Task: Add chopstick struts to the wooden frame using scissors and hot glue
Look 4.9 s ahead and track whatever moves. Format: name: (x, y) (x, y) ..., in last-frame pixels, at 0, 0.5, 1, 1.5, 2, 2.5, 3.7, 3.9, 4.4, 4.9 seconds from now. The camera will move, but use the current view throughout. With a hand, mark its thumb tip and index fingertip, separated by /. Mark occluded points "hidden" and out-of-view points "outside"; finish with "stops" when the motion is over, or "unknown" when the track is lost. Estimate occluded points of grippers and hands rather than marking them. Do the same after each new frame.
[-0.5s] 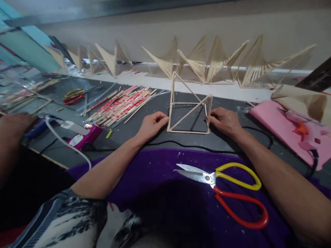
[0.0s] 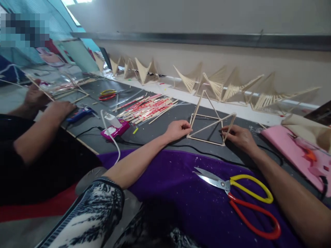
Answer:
wooden chopstick frame: (209, 123) (210, 125) (212, 129) (212, 132) (214, 131) (214, 131) (220, 132) stops
left hand: (192, 131)/(190, 130) (193, 133)/(193, 134) (193, 135)/(194, 136) (195, 133)/(195, 133) (194, 142)/(194, 142) (194, 140)/(196, 137) (199, 144)/(200, 144) (199, 144)/(200, 144) (200, 148)/(199, 144) (200, 148)/(198, 145)
right hand: (224, 133)/(222, 131) (239, 139)/(237, 136) (234, 145)/(230, 144) (230, 150)/(227, 148) (231, 150)/(227, 152) (233, 149)/(229, 150) (239, 147)/(236, 142) (238, 148)/(235, 142) stops

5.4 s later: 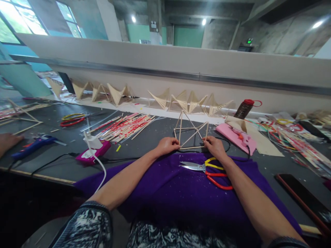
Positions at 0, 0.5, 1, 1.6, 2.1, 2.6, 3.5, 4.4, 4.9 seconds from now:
left hand: (180, 147)/(179, 147) (180, 148)/(179, 148) (179, 148)/(179, 147) (179, 146)/(179, 146) (180, 147)/(180, 146) (180, 149)/(180, 148) (180, 149)/(181, 149) (176, 141)/(175, 139) (176, 141)/(176, 141)

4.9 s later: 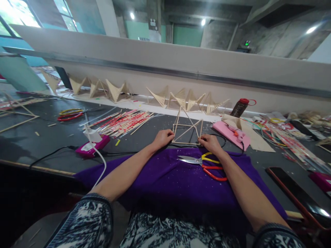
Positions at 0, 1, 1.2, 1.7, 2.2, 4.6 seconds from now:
left hand: (174, 136)/(175, 137) (174, 136)/(174, 136) (174, 112)/(173, 108) (182, 105)/(182, 106) (181, 105)/(181, 107) (182, 103)/(179, 104)

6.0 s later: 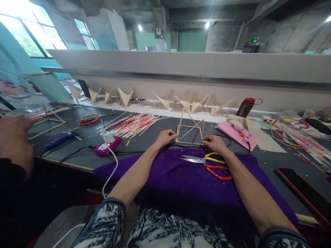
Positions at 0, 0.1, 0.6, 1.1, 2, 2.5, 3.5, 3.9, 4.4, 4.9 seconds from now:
left hand: (177, 136)/(175, 137) (178, 141)/(176, 138) (178, 143)/(177, 139) (177, 137)/(179, 136) (178, 137)/(178, 137) (178, 137)/(177, 137) (177, 140)/(178, 140) stops
right hand: (203, 142)/(202, 142) (203, 142)/(202, 142) (203, 143)/(203, 144) (204, 140)/(202, 141) (223, 131)/(221, 133) (216, 137)/(214, 137) (206, 144)/(204, 144) stops

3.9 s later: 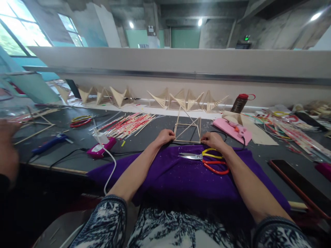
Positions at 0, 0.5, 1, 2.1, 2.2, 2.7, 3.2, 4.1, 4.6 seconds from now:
left hand: (175, 139)/(175, 138) (175, 139)/(175, 138) (175, 140)/(175, 139) (176, 139)/(176, 138) (175, 138)/(176, 138) (175, 138)/(175, 138) (175, 139)/(176, 138) (176, 137)/(176, 138) (177, 132)/(172, 136)
right hand: (203, 142)/(202, 142) (202, 142)/(201, 142) (201, 143)/(201, 143) (201, 141)/(201, 143) (201, 141)/(201, 142) (201, 142)/(201, 143) (201, 142)/(202, 143) (200, 142)/(200, 142) (209, 129)/(211, 131)

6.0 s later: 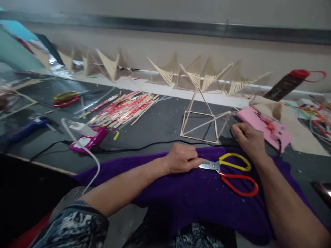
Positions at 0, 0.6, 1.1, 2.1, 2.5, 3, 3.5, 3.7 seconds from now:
left hand: (205, 162)/(190, 164) (187, 132)/(189, 130) (186, 132)/(187, 129) (187, 133)/(187, 125) (187, 132)/(187, 123) (190, 130)/(190, 122) (204, 137)/(203, 138) (202, 137)/(201, 138)
right hand: (235, 129)/(232, 131) (223, 140)/(220, 137) (219, 138)/(215, 139) (221, 137)/(217, 138) (219, 138)/(218, 138) (214, 141)/(207, 135) (222, 134)/(220, 120) (220, 136)/(217, 121)

